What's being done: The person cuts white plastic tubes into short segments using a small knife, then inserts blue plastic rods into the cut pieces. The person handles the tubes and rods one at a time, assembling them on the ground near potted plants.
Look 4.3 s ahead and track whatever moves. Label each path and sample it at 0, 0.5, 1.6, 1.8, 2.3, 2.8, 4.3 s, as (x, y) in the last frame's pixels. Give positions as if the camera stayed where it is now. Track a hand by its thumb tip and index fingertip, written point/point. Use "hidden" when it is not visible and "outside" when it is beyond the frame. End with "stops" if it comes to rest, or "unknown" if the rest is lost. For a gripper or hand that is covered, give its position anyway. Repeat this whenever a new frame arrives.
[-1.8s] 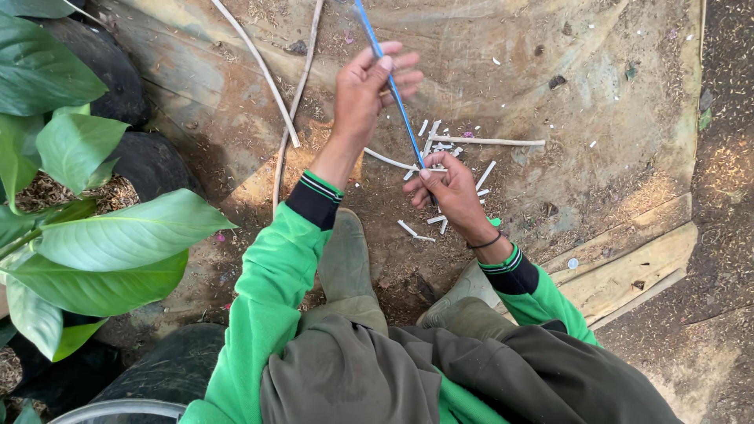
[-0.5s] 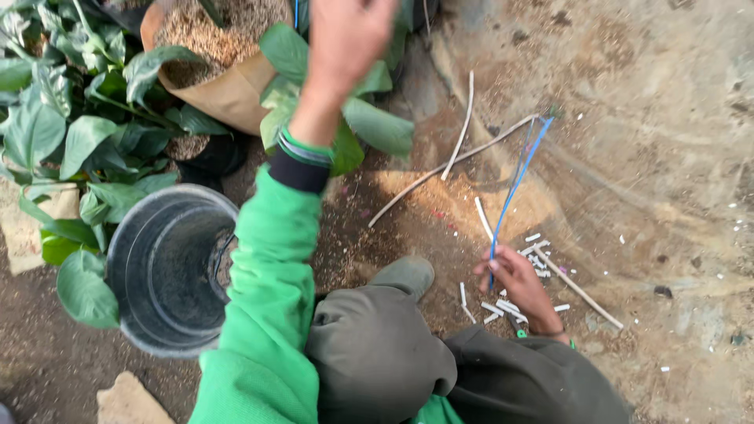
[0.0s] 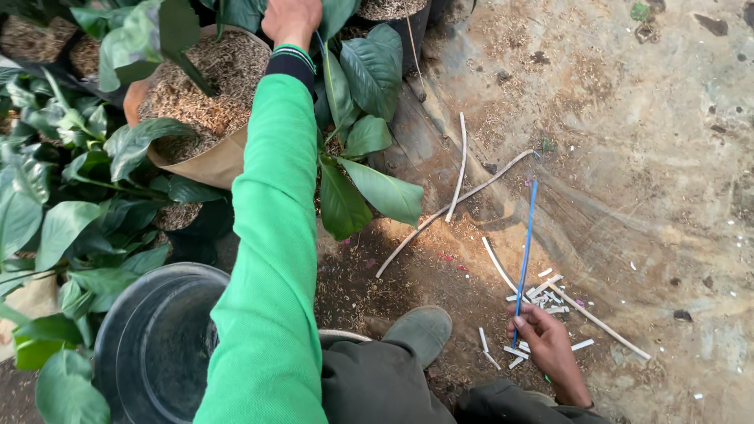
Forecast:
blue wire: (527, 250) (560, 157) (528, 169) (538, 169) (571, 168) (553, 168) hidden
bundle of blue and black wires: (320, 42) hidden (521, 163) (521, 165) (495, 162) (459, 161) (585, 235)
right hand: (516, 319)/(508, 310) (537, 255)/(532, 235) (521, 252)/(520, 232) (506, 256)/(495, 257) (506, 251)/(487, 253) (497, 257)/(475, 261) (586, 242)/(576, 233)

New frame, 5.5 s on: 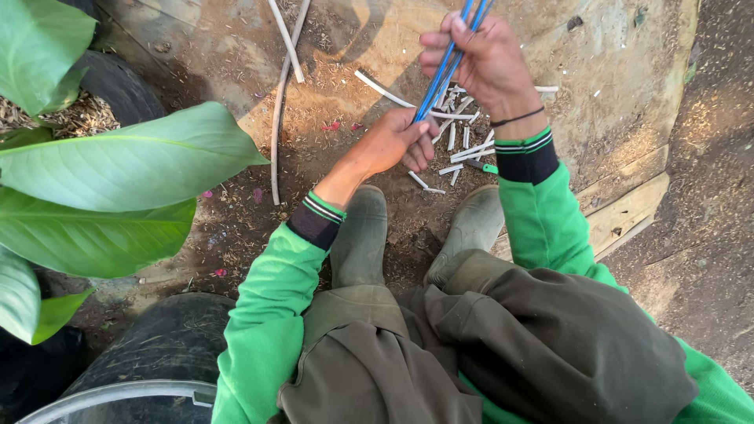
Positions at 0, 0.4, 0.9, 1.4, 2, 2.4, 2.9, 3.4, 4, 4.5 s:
bundle of blue and black wires: (451, 57) (459, 86) (353, 108) (384, 83) (334, 74) (242, 77) (252, 89) (290, 78) (335, 66) (343, 73)
long white tube: (283, 80) (283, 80) (283, 80) (283, 80) (283, 80) (283, 80) (283, 80) (293, 47) (376, 67) (356, 134)
shorter white tube: (283, 29) (283, 29) (283, 29) (283, 29) (283, 29) (279, 48) (424, 56) (430, 96) stops
left hand: (426, 123)/(433, 133) (393, 112)/(395, 116) unknown
right hand: (455, 23)/(442, 29) (467, 30)/(452, 39) (377, 155)/(369, 174) (437, 97)/(386, 101) (377, 162)/(371, 176) (293, 66)/(310, 60) (444, 135)/(461, 142) (297, 82)/(303, 101) (383, 85)/(383, 60) (417, 109)/(381, 111)

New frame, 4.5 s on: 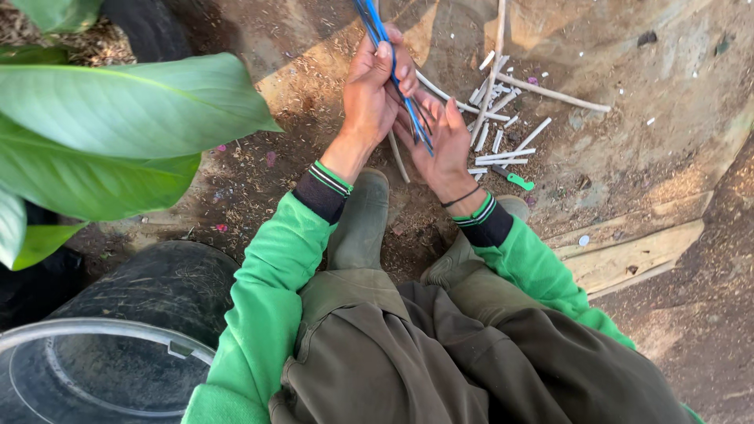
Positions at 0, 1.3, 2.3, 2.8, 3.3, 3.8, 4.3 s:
blue wire: hidden (384, 92) (408, 99) (397, 120) (398, 112) (394, 102) (391, 94)
bundle of blue and black wires: (383, 47) (367, 74) (341, 90) (356, 122) (356, 121) (360, 115) (365, 108)
left hand: (385, 47)/(398, 45) (380, 74)/(377, 80) (330, 58)/(341, 65) (344, 72)/(351, 85) (348, 72)/(351, 84) unknown
right hand: (453, 101)/(415, 96) (407, 153)/(408, 145) (416, 158)/(421, 153) (410, 166)/(413, 161) (408, 164)/(411, 159) stops

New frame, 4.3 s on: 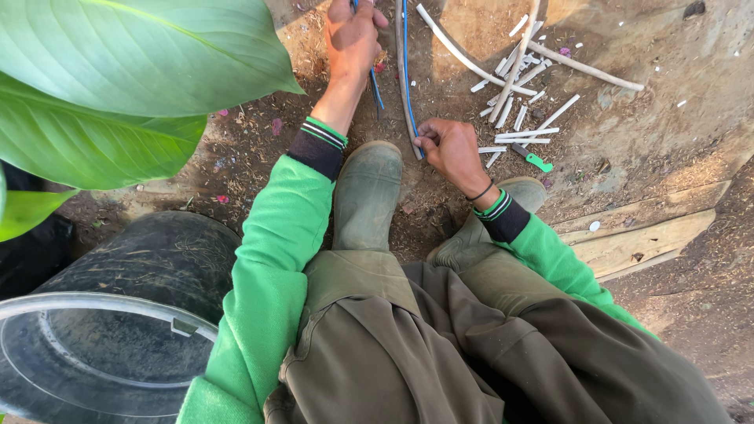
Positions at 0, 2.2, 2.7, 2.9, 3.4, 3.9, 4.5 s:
blue wire: (405, 61) (410, 20) (407, 35) (404, 30) (422, 59) stops
bundle of blue and black wires: (372, 77) outside hidden hidden hidden hidden hidden
long white tube: (401, 65) (401, 65) (401, 65) (401, 65) (408, 76) (427, 56) (540, 66)
right hand: (417, 138)/(419, 132) (422, 129)/(424, 126) (419, 134)/(418, 132) (415, 135)/(416, 132) (432, 126)/(437, 112) (415, 125)/(405, 124) (448, 90)/(439, 109)

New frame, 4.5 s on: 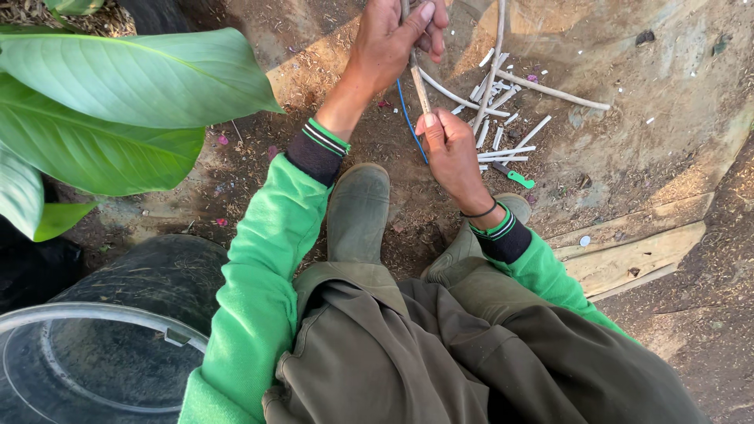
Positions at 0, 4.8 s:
left hand: (428, 2)/(435, 19) (401, 8)/outside
right hand: (428, 115)/(421, 133) (430, 140)/(418, 165)

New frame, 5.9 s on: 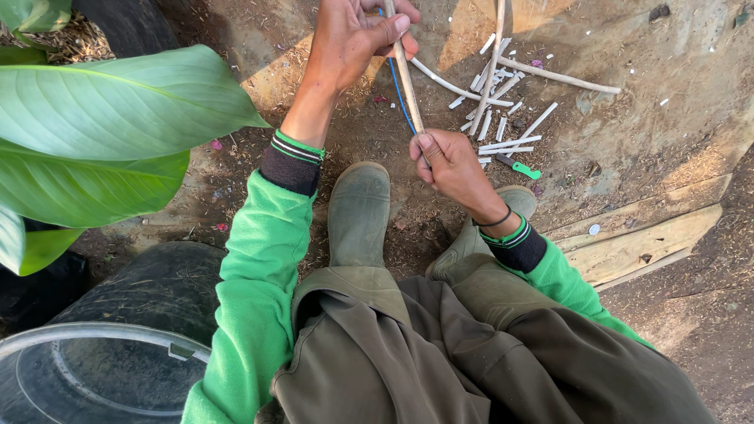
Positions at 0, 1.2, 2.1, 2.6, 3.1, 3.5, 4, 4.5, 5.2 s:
blue wire: (395, 82) (395, 82) (390, 60) (410, 72) (405, 73) (397, 66) (394, 68) (383, 59) (368, 53)
long white tube: (401, 59) (381, 56) (377, 65) (382, 66) (383, 67) (391, 66) (388, 68) (377, 59) (365, 53)
left hand: (404, 20)/(408, 11) (391, 68)/(391, 24) (388, 96)/(388, 68) (379, 84)/(390, 72) (380, 87)/(394, 82) (390, 85)/(403, 81) (390, 70)/(401, 66) (372, 52)/(390, 50) (358, 42)/(374, 53)
right hand: (420, 135)/(416, 160) (401, 136)/(399, 150) (409, 119)/(419, 113) (420, 119)/(420, 116) (406, 112)/(405, 108) (401, 113)/(397, 107) (411, 129)/(408, 120) (404, 137)/(403, 134) (401, 151)/(399, 133)

